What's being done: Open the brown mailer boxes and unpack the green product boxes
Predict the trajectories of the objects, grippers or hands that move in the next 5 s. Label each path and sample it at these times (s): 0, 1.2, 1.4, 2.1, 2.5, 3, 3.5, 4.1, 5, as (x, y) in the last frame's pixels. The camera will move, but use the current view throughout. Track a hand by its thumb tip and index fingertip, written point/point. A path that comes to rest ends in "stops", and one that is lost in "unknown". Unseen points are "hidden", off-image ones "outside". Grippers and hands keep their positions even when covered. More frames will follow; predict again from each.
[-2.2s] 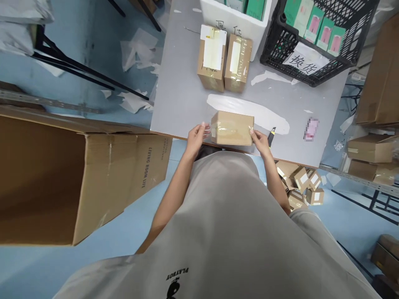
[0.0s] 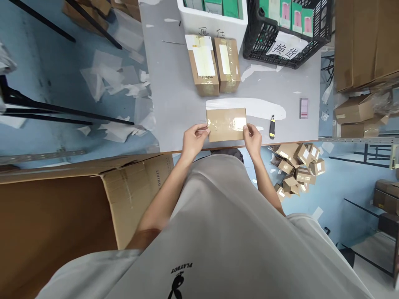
brown taped mailer box: (226, 125) (235, 126) (232, 125) (180, 124) (193, 124) (198, 127) (214, 121) (216, 126) (216, 126)
brown mailer box with wide label: (203, 64) (203, 64) (203, 64) (203, 64) (203, 64) (203, 64) (203, 64) (203, 64) (229, 65)
brown mailer box with narrow label: (228, 65) (228, 65) (228, 65) (228, 65) (228, 65) (228, 65) (228, 65) (228, 65) (249, 65)
left hand: (210, 130)/(208, 127) (216, 136)/(216, 128) (214, 133)/(212, 127) (148, 115)/(168, 120) (157, 120)/(180, 127) (176, 119)/(184, 127) (188, 118)/(195, 121) (194, 94)/(186, 88) (225, 85)/(219, 74)
right hand: (244, 124)/(241, 124) (258, 126)/(254, 127) (255, 125)/(253, 126) (191, 137)/(188, 129) (171, 152)/(165, 142) (221, 119)/(222, 119) (229, 135)/(231, 130) (238, 95)/(245, 94) (251, 83)/(251, 82)

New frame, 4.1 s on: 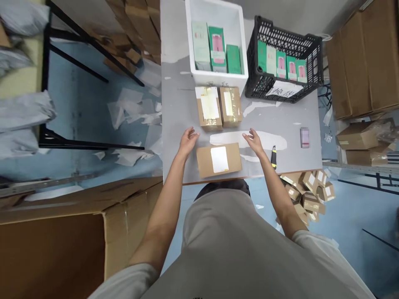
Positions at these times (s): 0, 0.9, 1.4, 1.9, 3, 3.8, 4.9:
brown taped mailer box: (219, 160) (219, 160) (219, 160) (219, 158) (235, 164) stops
brown mailer box with wide label: (209, 108) (233, 108) stops
brown mailer box with narrow label: (231, 106) (251, 108) stops
black and yellow utility knife: (274, 157) (274, 157) (274, 157) (249, 150) (262, 153) (228, 165) (232, 164)
left hand: (201, 133)/(195, 126) (230, 122)/(224, 112) (186, 149)/(181, 148) (195, 145)/(200, 150) (220, 173)/(214, 161) (222, 174)/(217, 162) (221, 172)/(218, 162)
right hand: (241, 132)/(248, 128) (254, 119)/(254, 116) (271, 156)/(277, 154) (244, 147)/(246, 150) (257, 157)/(255, 157) (224, 171)/(229, 168) (228, 169)/(229, 166)

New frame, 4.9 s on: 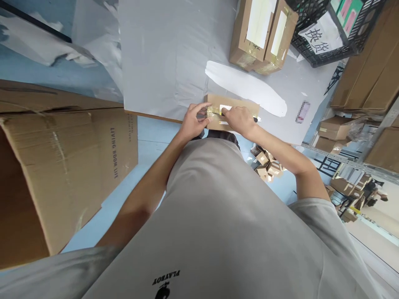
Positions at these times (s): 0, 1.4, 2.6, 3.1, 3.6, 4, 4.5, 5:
brown taped mailer box: (231, 111) (228, 114) (206, 111) (211, 108) (225, 110) (228, 111) (230, 114) (232, 112)
black and yellow utility knife: (227, 114) (268, 121) (234, 116) (256, 113) (253, 116) (254, 117) (243, 124) (218, 124)
left hand: (212, 119)/(210, 105) (207, 102)/(206, 102) (168, 90)/(170, 99) (170, 94)/(170, 99) (210, 98)/(205, 93) (214, 93)/(207, 91) (213, 107)/(208, 102) (209, 107)/(209, 101)
right hand: (225, 117)/(225, 114) (256, 123)/(254, 121) (226, 116)/(223, 117) (248, 110)/(242, 109) (248, 110)/(247, 105) (248, 110)/(250, 104) (237, 124)/(237, 115) (215, 124)/(211, 120)

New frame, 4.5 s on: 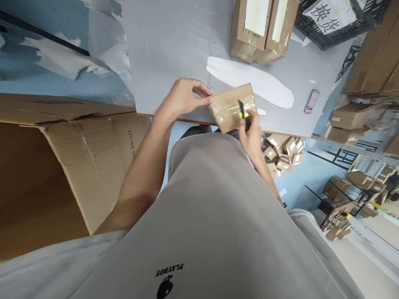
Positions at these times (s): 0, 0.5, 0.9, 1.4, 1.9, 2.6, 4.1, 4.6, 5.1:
brown taped mailer box: (233, 108) (234, 106) (234, 107) (233, 108) (230, 107) (226, 108) (226, 108) (227, 109) (216, 109)
black and yellow utility knife: (244, 116) (220, 119) (218, 122) (223, 132) (257, 116) (251, 118) (249, 120) (246, 127) (255, 117)
left hand: (215, 102)/(210, 97) (212, 103)/(211, 97) (217, 101)/(211, 99) (213, 97)/(209, 96) (216, 90)/(212, 86) (247, 114)/(247, 111) (245, 115)/(248, 109) (245, 117)/(247, 111) (231, 113)/(229, 105)
right hand: (240, 117)/(240, 109) (218, 120)/(215, 116) (218, 125)/(216, 124) (227, 143)/(221, 138) (252, 114)/(251, 114) (249, 119)/(249, 111) (248, 124)/(252, 116) (249, 133)/(243, 130) (251, 117)/(247, 121)

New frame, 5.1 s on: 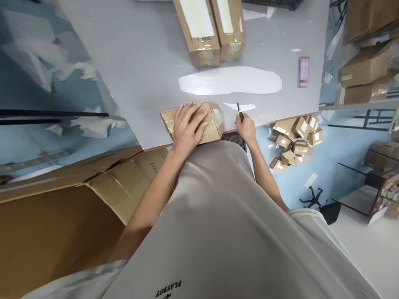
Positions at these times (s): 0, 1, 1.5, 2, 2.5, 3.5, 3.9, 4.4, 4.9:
brown taped mailer box: (193, 123) (216, 110) (216, 108) (216, 109) (215, 108) (220, 111) (222, 111) (207, 111) (216, 105)
black and yellow utility knife: (241, 114) (246, 105) (207, 114) (204, 114) (202, 112) (258, 105) (262, 109) (248, 111) (243, 111)
left hand: (207, 122)/(207, 113) (199, 118)/(192, 103) (201, 120)/(194, 104) (203, 120)/(194, 105) (200, 119)/(192, 104) (204, 116)/(195, 105) (208, 116)/(198, 104) (180, 109)/(174, 108) (199, 109)/(196, 104)
right hand: (235, 115)/(235, 120) (244, 104)/(243, 108) (206, 118)/(207, 114) (203, 118)/(204, 113) (207, 114)/(202, 110) (261, 108)/(251, 108) (266, 110)/(259, 110) (235, 105)/(243, 111) (232, 114)/(237, 113)

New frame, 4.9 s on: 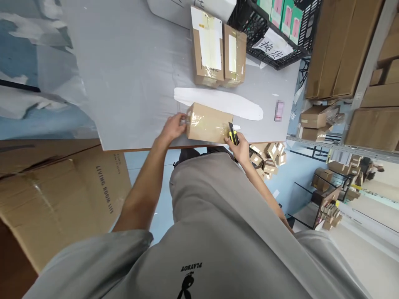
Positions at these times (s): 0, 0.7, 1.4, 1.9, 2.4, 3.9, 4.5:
black and yellow utility knife: (233, 135) (233, 129) (204, 132) (197, 127) (198, 136) (231, 126) (234, 134)
left hand: (189, 123)/(188, 118) (203, 114)/(200, 110) (200, 115)/(200, 111) (203, 115)/(200, 112) (201, 113)/(200, 111) (231, 128)/(230, 124) (229, 127)/(229, 122)
right hand: (224, 136)/(227, 135) (230, 127)/(231, 121) (200, 135)/(202, 124) (204, 138)/(203, 124) (202, 147)/(198, 142) (232, 131)/(232, 126) (236, 139)/(235, 132)

